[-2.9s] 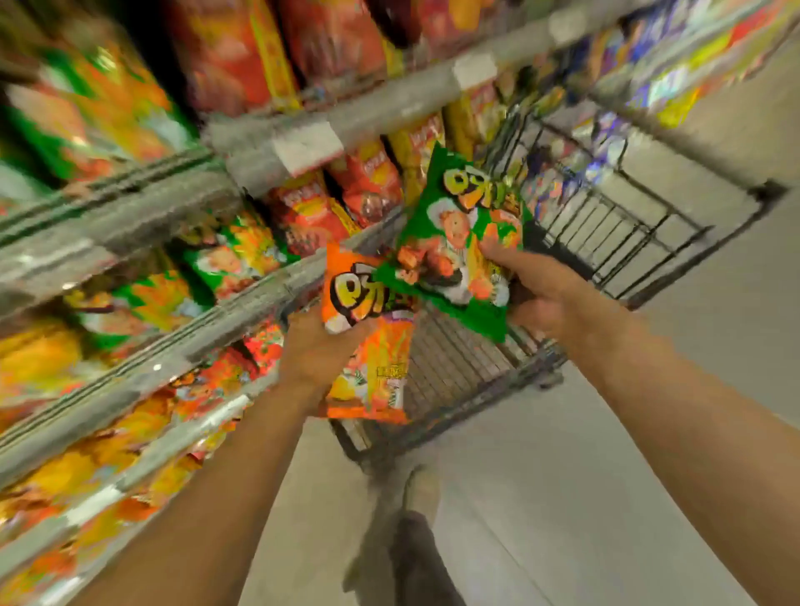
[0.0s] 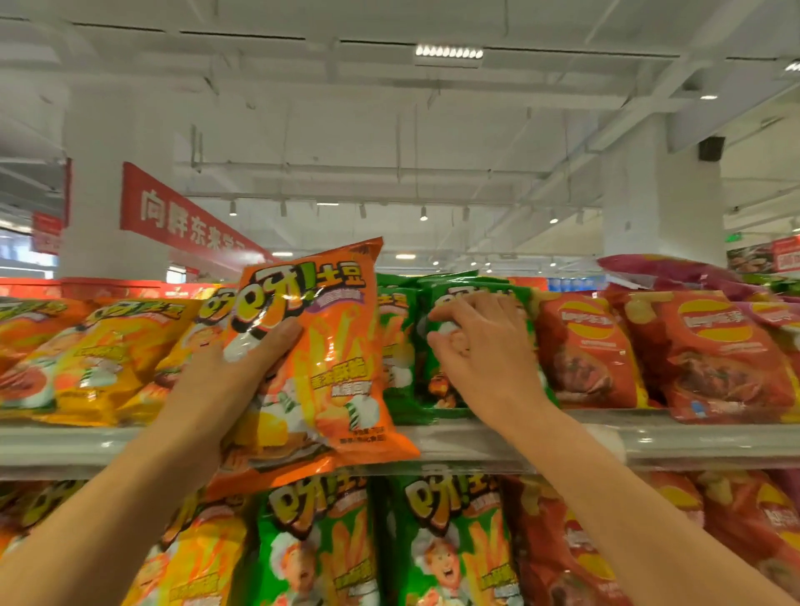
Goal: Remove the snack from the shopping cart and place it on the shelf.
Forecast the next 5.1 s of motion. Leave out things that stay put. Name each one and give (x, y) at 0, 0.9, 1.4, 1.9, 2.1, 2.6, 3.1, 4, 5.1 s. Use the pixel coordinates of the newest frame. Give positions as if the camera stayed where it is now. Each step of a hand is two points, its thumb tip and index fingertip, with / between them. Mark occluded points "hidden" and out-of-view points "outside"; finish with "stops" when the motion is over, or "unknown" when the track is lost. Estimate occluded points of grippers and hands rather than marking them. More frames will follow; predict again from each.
orange potato snack bag: (312, 365) outside outside outside outside outside outside stops
left hand: (287, 316)/(282, 326) outside outside outside outside outside outside outside outside
right hand: (424, 333)/(423, 317) outside outside outside outside outside outside outside outside

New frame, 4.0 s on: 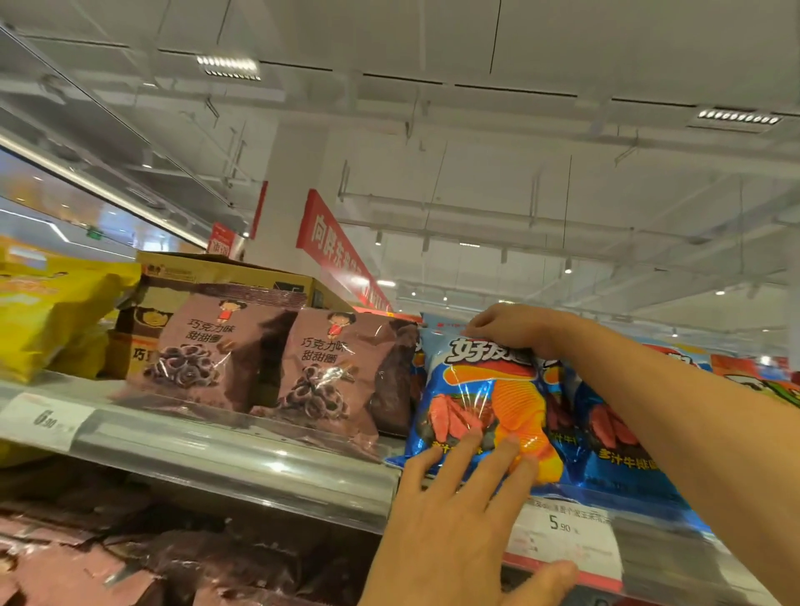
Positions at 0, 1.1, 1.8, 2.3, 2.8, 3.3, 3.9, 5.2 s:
orange potato snack bag: outside outside outside outside outside (754, 446) stops
blue ridged chip bag: (638, 431) (662, 423) (657, 430) stops
left hand: (573, 575)/(530, 507) (637, 530)/(570, 449) (756, 569)/(672, 466) outside outside outside outside outside
right hand: (457, 330)/(465, 344) (581, 311)/(591, 311) (599, 340)/(591, 324) outside/(775, 400) outside outside outside outside

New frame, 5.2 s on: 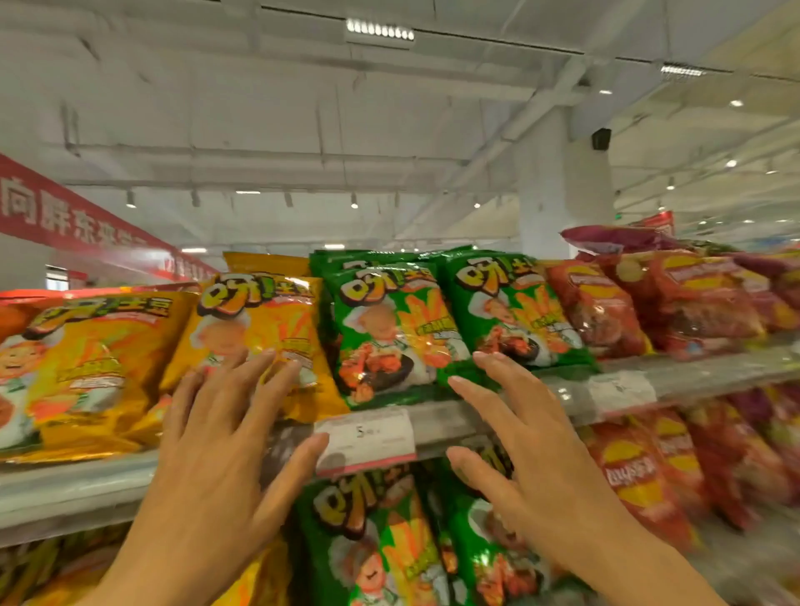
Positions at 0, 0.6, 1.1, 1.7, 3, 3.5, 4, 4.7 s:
left hand: (330, 448)/(310, 381) outside/(388, 591) (378, 503)/(359, 514) (410, 575)/(338, 488) outside outside outside outside
right hand: (449, 456)/(443, 381) outside/(483, 537) outside/(427, 520) (437, 588)/(461, 509) outside outside/(196, 549) outside/(126, 539) outside

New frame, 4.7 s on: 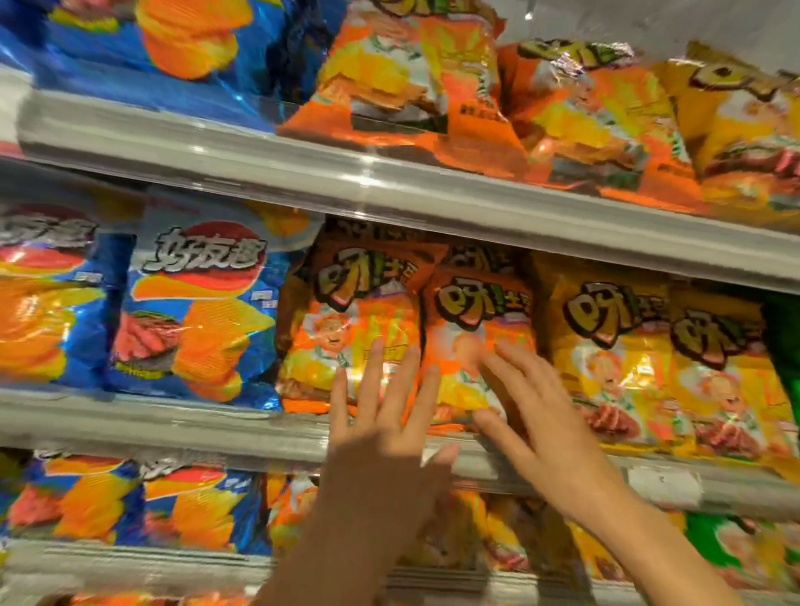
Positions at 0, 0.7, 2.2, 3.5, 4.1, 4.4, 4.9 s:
left hand: (456, 438)/(424, 375) (426, 473)/(411, 382) (403, 497)/(383, 406) (283, 468)/(261, 394) (235, 595)/(203, 514) (225, 597)/(204, 508) outside/(218, 539)
right hand: (475, 406)/(479, 351) (379, 329)/(383, 277) (388, 371)/(390, 335) (244, 358)/(246, 305) outside/(265, 539) (229, 535)/(225, 465) (255, 596)/(272, 516)

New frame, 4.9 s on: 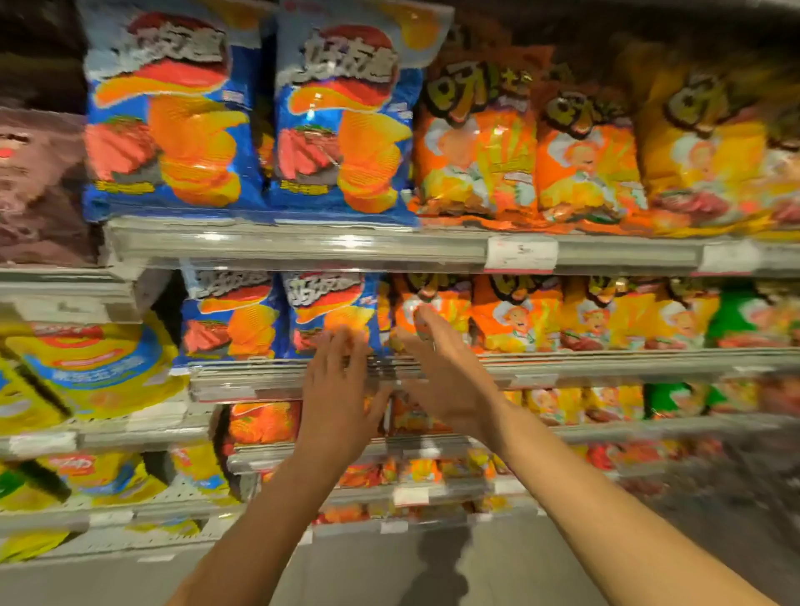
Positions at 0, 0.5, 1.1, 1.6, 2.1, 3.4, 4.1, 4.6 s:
left hand: (388, 393)/(368, 343) (464, 394)/(460, 339) (593, 358)/(579, 304) (631, 329)/(614, 294) (658, 343)/(649, 289) (635, 444)/(602, 408) (607, 450)/(618, 412) (594, 465)/(603, 427)
right hand: (411, 373)/(406, 323) (521, 388)/(534, 335) (605, 367)/(600, 322) (690, 367)/(693, 319) (766, 356)/(757, 326) (664, 414)/(680, 381) (603, 426)/(617, 395) (598, 437)/(619, 401)

